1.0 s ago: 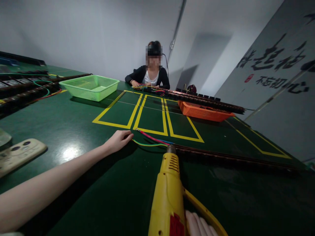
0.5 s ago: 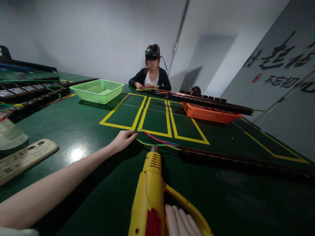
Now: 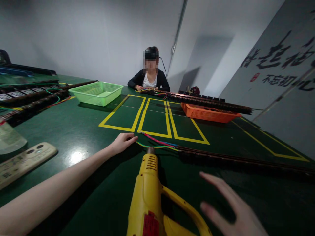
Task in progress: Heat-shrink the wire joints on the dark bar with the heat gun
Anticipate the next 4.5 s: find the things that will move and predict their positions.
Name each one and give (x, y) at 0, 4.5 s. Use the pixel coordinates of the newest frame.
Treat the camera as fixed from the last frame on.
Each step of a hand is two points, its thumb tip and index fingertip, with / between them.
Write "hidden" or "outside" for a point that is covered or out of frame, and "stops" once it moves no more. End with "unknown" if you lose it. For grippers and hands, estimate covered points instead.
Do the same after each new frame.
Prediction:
long dark bar with colored wires: (236, 161) (229, 151)

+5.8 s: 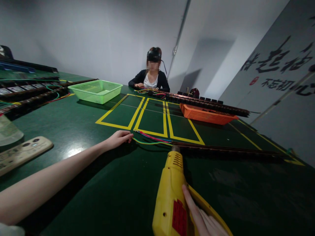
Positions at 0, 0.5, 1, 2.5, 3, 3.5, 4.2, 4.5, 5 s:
yellow heat gun: hidden hidden (128, 191) hidden (153, 191) (117, 186) (136, 194) (154, 194) (167, 192)

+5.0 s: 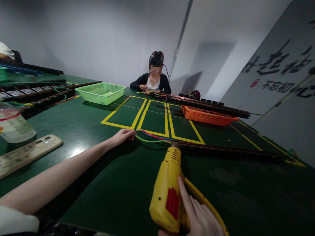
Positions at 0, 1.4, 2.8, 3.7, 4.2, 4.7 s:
yellow heat gun: (169, 186) (135, 185) (122, 184) (156, 186) (166, 184) (132, 182)
right hand: (162, 226)/(183, 180) (142, 222)/(147, 174) (126, 214)/(136, 172) (151, 233)/(169, 176) (157, 223)/(181, 177) (121, 222)/(144, 174)

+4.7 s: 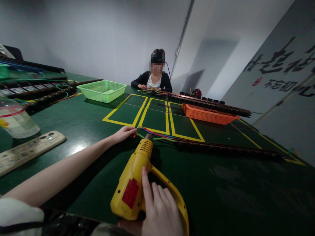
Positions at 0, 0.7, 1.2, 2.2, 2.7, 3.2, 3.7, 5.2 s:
yellow heat gun: (134, 177) (127, 176) (164, 178) (125, 178) (129, 177) (164, 178) (165, 179) (151, 181)
right hand: (124, 214)/(146, 169) (128, 210)/(137, 165) (156, 222)/(178, 171) (120, 210)/(138, 168) (124, 218)/(139, 166) (155, 221)/(177, 172) (154, 218)/(178, 173) (144, 225)/(164, 172)

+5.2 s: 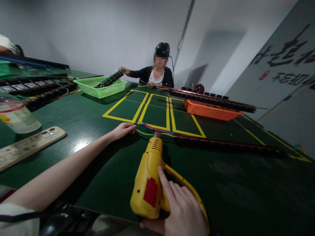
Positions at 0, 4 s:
yellow heat gun: (150, 176) (134, 161)
long dark bar with colored wires: (227, 146) (218, 135)
left hand: (138, 126)/(135, 133) (134, 126)/(139, 126)
right hand: (142, 217)/(162, 166) (145, 179)/(138, 154)

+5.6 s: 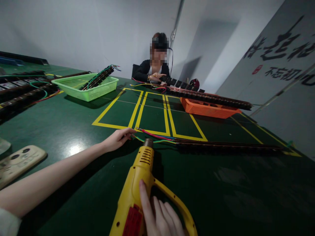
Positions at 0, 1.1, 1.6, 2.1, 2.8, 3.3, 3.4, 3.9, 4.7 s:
yellow heat gun: (136, 193) hidden hidden hidden (128, 186) (161, 189) (162, 190) (152, 189) (135, 191)
left hand: (130, 135)/(135, 133) (135, 140)/(134, 143) (140, 143)/(143, 127) (142, 139)/(142, 134) (139, 132)/(141, 133) (145, 140)/(143, 135) (146, 143)/(143, 135) (147, 148)/(144, 138) (145, 144)/(142, 140)

